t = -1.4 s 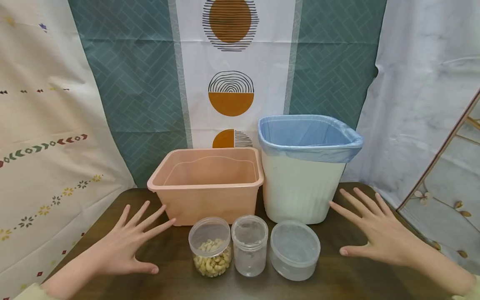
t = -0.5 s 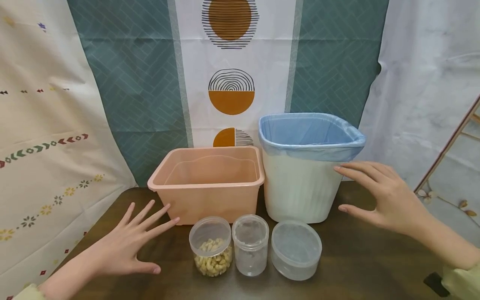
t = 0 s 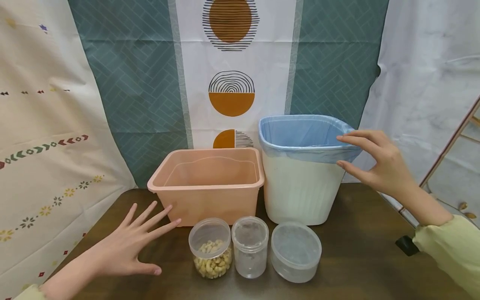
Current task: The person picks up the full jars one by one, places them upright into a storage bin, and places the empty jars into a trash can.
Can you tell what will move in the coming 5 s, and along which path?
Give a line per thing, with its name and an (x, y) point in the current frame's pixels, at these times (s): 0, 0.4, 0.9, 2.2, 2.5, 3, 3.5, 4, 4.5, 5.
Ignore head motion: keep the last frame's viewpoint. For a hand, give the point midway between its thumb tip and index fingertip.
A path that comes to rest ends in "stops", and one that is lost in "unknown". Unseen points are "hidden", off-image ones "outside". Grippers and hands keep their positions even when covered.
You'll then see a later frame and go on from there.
tall narrow empty clear plastic jar: (251, 247) (251, 247) (251, 247) (251, 247) (251, 247) (251, 247) (251, 247) (250, 247) (250, 247) (248, 236)
left hand: (168, 246) (167, 247) (174, 239) (224, 229) (236, 231) (250, 233) (256, 232) (255, 235) (255, 237) (253, 224)
right hand: (340, 152) (334, 150) (332, 150) stops

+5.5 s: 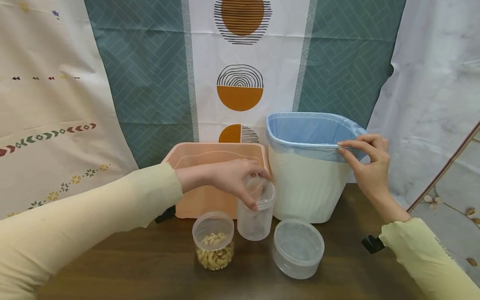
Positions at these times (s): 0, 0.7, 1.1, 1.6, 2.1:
tall narrow empty clear plastic jar: (256, 209) (250, 187) (248, 168) (243, 140) (250, 104)
left hand: (262, 195) (258, 172) (259, 152) (251, 120) (258, 86)

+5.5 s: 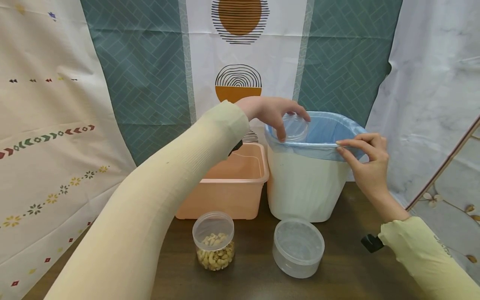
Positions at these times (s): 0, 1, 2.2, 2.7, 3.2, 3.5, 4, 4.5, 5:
left hand: (296, 130) (285, 137) (297, 154) (309, 184) (317, 207) (317, 218) (313, 234) (315, 240) (310, 248)

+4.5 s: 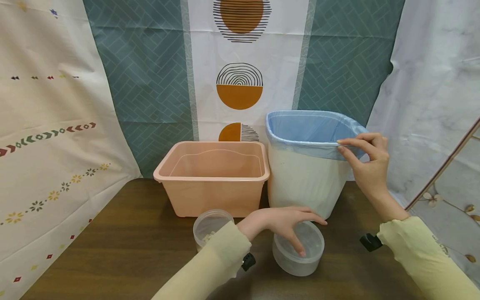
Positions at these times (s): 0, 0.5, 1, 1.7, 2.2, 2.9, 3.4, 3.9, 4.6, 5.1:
short wide empty clear plastic jar: (299, 247) (299, 247) (298, 247) (298, 247) (298, 247) (295, 246) (294, 231) (291, 203) (287, 182) (287, 167)
left hand: (315, 239) (310, 247) (309, 249) (309, 250) (310, 250) (305, 249) (305, 232) (304, 203) (300, 178) (302, 163)

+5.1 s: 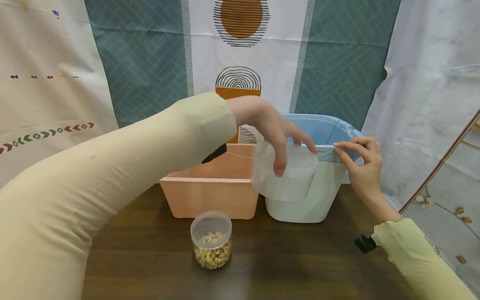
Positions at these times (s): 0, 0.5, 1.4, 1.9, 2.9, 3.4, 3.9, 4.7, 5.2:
short wide empty clear plastic jar: (285, 167) (289, 147) (296, 127) (297, 123) (296, 115) (293, 128) (291, 129) (291, 131) hidden
left hand: (299, 163) (303, 142) (309, 121) (311, 116) (306, 110) (304, 128) (303, 129) (303, 130) (297, 122)

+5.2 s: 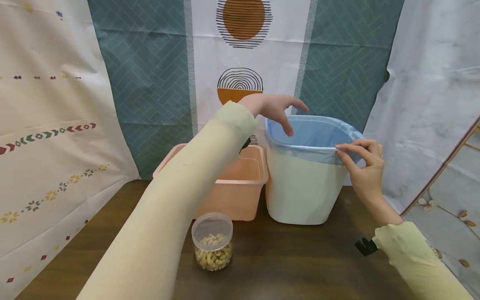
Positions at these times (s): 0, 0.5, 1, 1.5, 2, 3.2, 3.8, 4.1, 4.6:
left hand: (299, 123) (287, 112) (267, 113) (252, 115) (226, 130) (175, 183) (165, 184) stops

